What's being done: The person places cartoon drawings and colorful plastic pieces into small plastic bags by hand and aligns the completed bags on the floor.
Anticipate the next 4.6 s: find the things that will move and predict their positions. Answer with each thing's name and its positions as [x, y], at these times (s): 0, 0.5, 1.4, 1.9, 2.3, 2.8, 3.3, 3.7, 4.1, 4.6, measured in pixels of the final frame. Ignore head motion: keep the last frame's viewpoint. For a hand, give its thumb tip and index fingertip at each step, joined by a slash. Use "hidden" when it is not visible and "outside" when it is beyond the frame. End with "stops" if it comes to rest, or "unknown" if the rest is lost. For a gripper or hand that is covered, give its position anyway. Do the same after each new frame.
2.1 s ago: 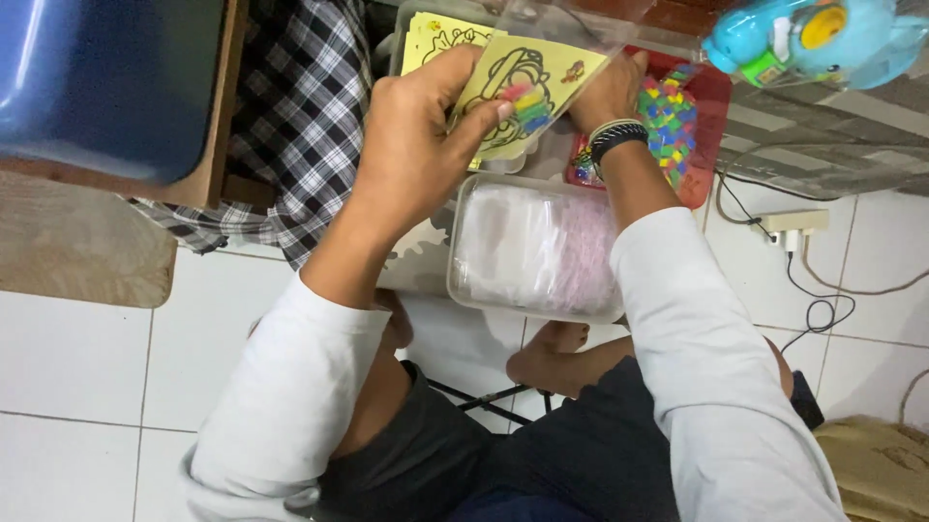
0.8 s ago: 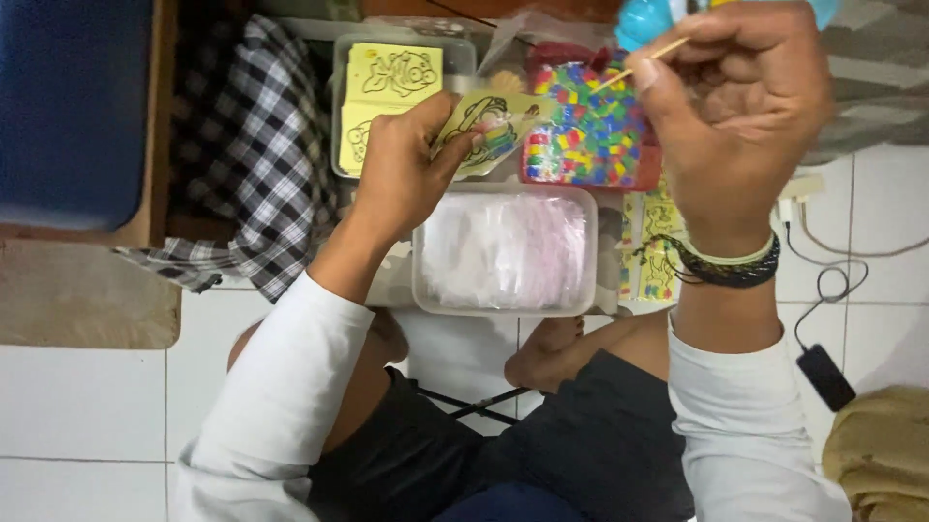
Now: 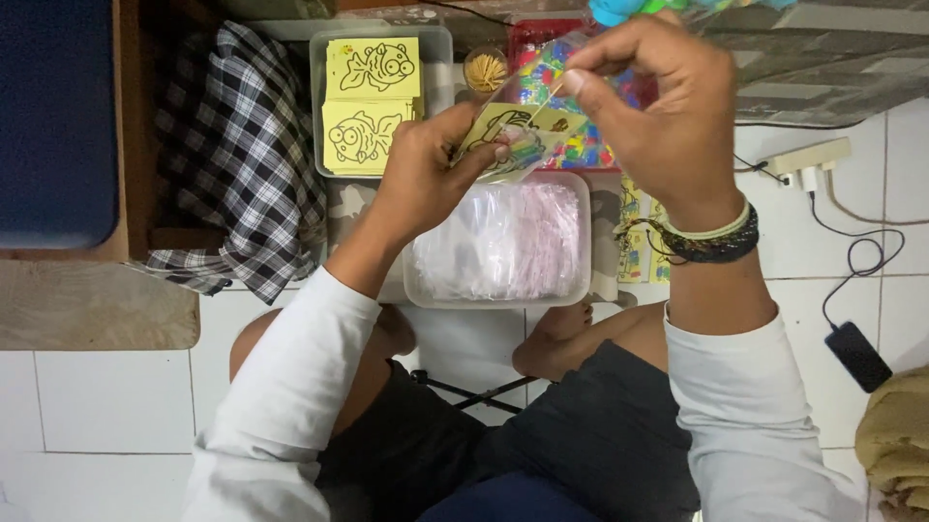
clear bag with yellow car card and colorful pieces: [523, 135] [518, 132] [490, 134] [482, 126] [498, 129] [479, 124] [477, 126] [476, 127] [478, 134] [479, 119]
thin wooden stick: [546, 103] [516, 115] hidden hidden hidden hidden hidden hidden hidden hidden
left hand: [501, 151]/[499, 131] [500, 150]/[508, 124] [469, 112]/[479, 101] [439, 87]/[440, 60] [488, 152]/[462, 51] [453, 112]/[461, 77] [456, 115]/[457, 80] [452, 115]/[450, 97] [455, 127]/[444, 120] [441, 110]/[436, 101]
right hand: [570, 83]/[579, 69] [592, 76]/[591, 12] [535, 97]/[528, 96] [546, 81]/[529, 96] [566, 66]/[541, 86] [547, 86]/[578, 7] [519, 108]/[521, 78] [518, 104]/[519, 89] [519, 108]/[526, 103] [525, 111]/[528, 87]

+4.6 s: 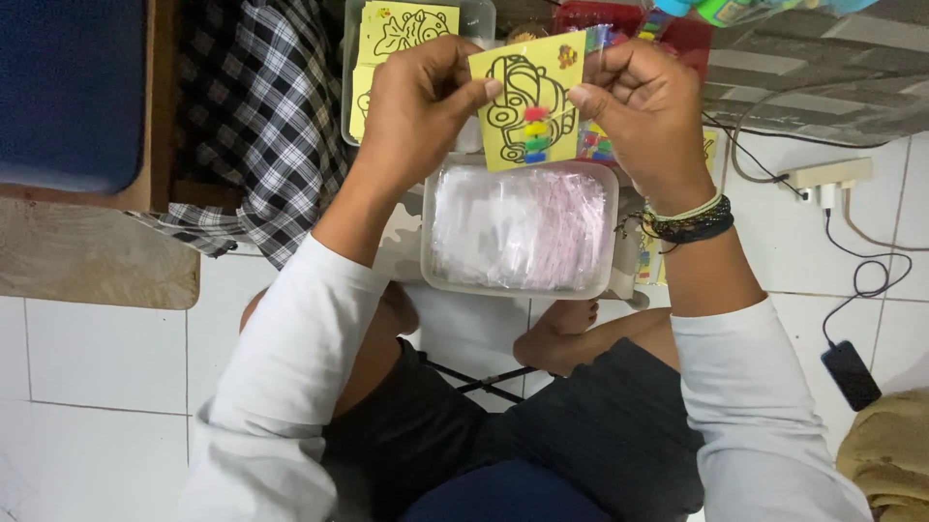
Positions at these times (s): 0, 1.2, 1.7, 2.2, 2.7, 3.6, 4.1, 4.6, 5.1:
clear bag with yellow car card and colorful pieces: [528, 101] [730, 215] [643, 212] [619, 211] [621, 203] [671, 206] stops
left hand: [494, 88]/[490, 78] [412, 125]/[414, 99] [346, 147]/[343, 119] [263, 160]/[271, 138] [391, 160]/[391, 124] [487, 209]/[496, 185] [480, 210]/[491, 199] [474, 214]/[490, 201] [507, 238]/[509, 169]
right hand: [577, 98]/[584, 73] [778, 219]/[788, 217] [670, 217]/[672, 214] [647, 210]/[661, 205] [638, 203]/[655, 195] [547, 189]/[556, 179] [551, 210]/[571, 193] [537, 216]/[550, 185] [545, 199]/[540, 200]

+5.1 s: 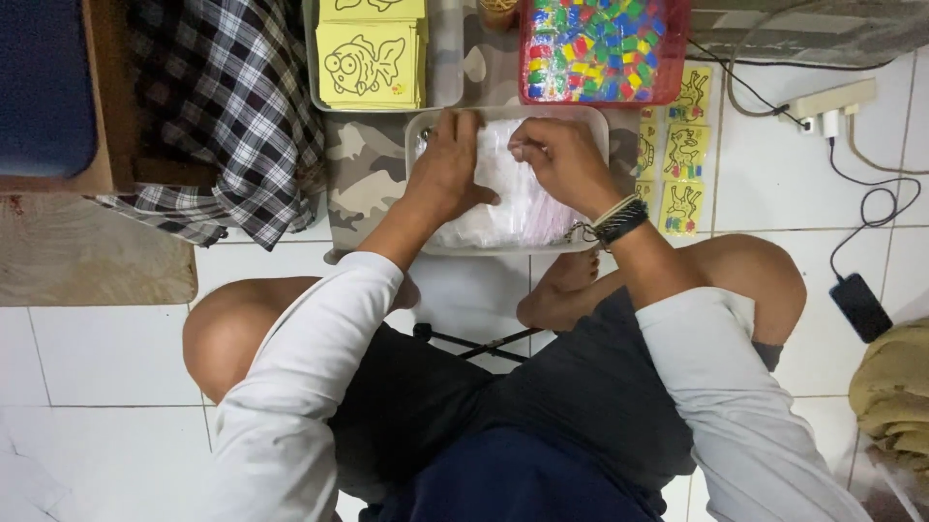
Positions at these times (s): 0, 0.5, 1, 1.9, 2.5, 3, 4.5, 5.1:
small clear plastic bag: [501, 162] [520, 151] [510, 117] [298, 4] outside outside [498, 137] [492, 127]
yellow goldfish drawing card: [366, 65] [366, 65] [366, 65] [366, 65] [369, 63] [440, 8] [559, 57] [484, 131]
left hand: [487, 199]/[481, 125] [499, 157]/[507, 135] [494, 151]/[492, 142] [282, 5]/outside outside [302, 10]/outside [505, 101]/[510, 84] [506, 94]/[510, 80]
right hand: [519, 152]/[513, 153] [543, 124]/[543, 120] [536, 146]/[537, 113] [421, 76]/[421, 44] [396, 67]/[388, 18] outside [616, 35]/[610, 15] [525, 121]/[527, 92]

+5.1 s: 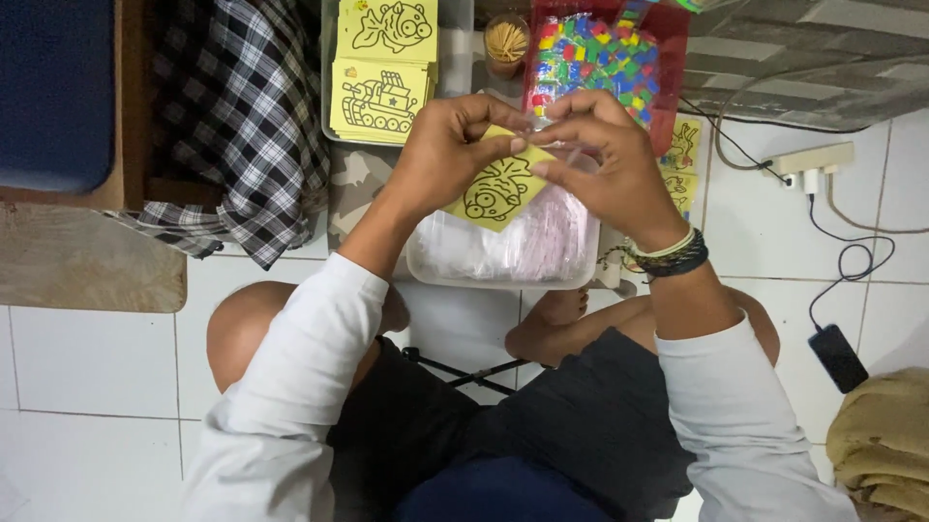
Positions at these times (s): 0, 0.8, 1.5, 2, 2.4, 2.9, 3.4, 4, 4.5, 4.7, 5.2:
small clear plastic bag: [505, 174] [488, 96] [459, 85] [533, 117] [564, 140] [555, 142] [494, 70] [386, 19] [355, 1] [352, 2] [458, 32]
yellow goldfish drawing card: [501, 181] [470, 120] [418, 112] [547, 135] [610, 147] [601, 149] [495, 73] outside outside outside [340, 22]
strip of colorful plastic pieces: hidden hidden [620, 100] [625, 74] [617, 119] [565, 145] [478, 122] [377, 78] [341, 76] [343, 69] [437, 97]
left hand: [520, 145]/[526, 133] [457, 127]/[454, 108] [429, 118]/[425, 98] [496, 143]/[490, 133] [528, 157]/[533, 137] [532, 160]/[537, 141] [469, 83]/[459, 72] [362, 39]/[348, 11] [331, 44]/[317, 3] [328, 37]/[317, 1] [428, 68]/[425, 45]
right hand: [536, 171]/[540, 145] [595, 109]/[588, 88] [633, 64]/[635, 55] [679, 68]/[669, 54] [675, 111]/[633, 101] [617, 118]/[604, 95] [594, 90]/[593, 71] [517, 33]/[511, 26] [488, 14]/[506, 15] [508, 5]/outside outside

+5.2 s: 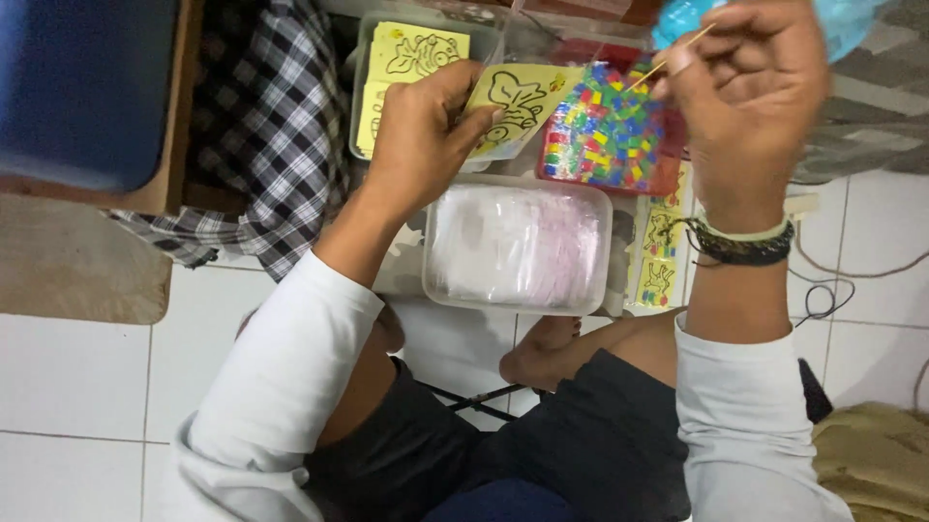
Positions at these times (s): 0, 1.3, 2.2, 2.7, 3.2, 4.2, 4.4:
small clear plastic bag: [525, 90] [597, 128] [588, 128] [591, 142] [565, 133] [553, 149] [558, 156]
yellow goldfish drawing card: [517, 109] [591, 147] [573, 159] [577, 170] [559, 149] [553, 149] [558, 156]
strip of colorful plastic pieces: [498, 145] [586, 187] [567, 189] [565, 210] [551, 192] [546, 179] [550, 201]
left hand: [492, 118]/[494, 98] [573, 152]/[573, 144] [546, 98]/[548, 61] [566, 143]/[586, 124] [548, 124]/[565, 89] [542, 127]/[525, 124] [537, 142]/[531, 128]
right hand: [676, 51]/[713, 25] [648, 119]/[651, 105] [637, 117]/[620, 136] [650, 111]/[630, 127] [596, 136]/[612, 95] [601, 128]/[608, 122] [602, 127]/[610, 115]

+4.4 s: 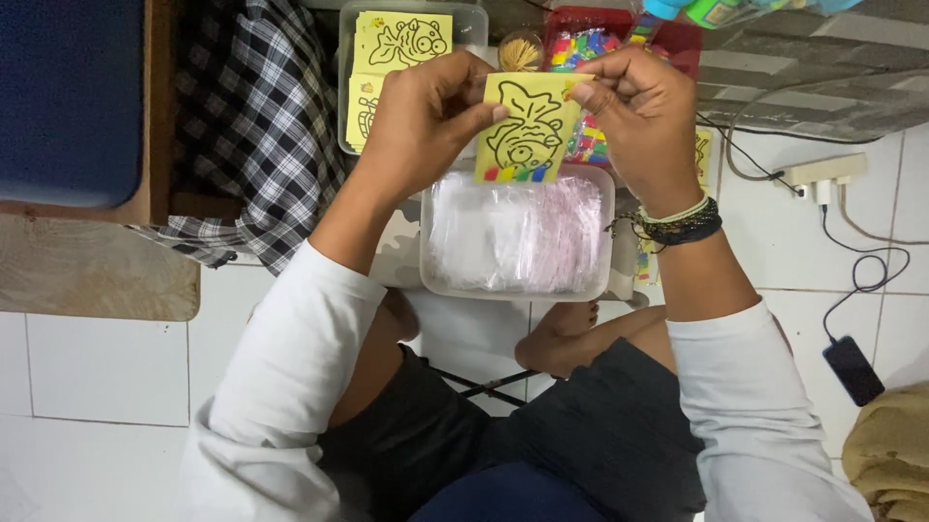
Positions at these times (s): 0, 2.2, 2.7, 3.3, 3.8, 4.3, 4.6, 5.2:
small clear plastic bag: [527, 126] [659, 258] [676, 251] [676, 251] hidden hidden hidden hidden
yellow goldfish drawing card: [527, 126] [659, 258] [676, 251] [676, 251] hidden hidden hidden hidden
strip of colorful plastic pieces: [515, 174] [658, 279] [687, 269] hidden hidden hidden hidden hidden
small clear plastic bag: hidden hidden hidden hidden [524, 197] [528, 171] [521, 163] [378, 45]
right hand: [575, 91]/[582, 77] [683, 256]/[683, 252] [740, 216]/[744, 201] [569, 160]/[568, 156] [554, 184]/[555, 173] [568, 154]/[574, 118] [547, 186]/[573, 117] [514, 134]/[509, 114]

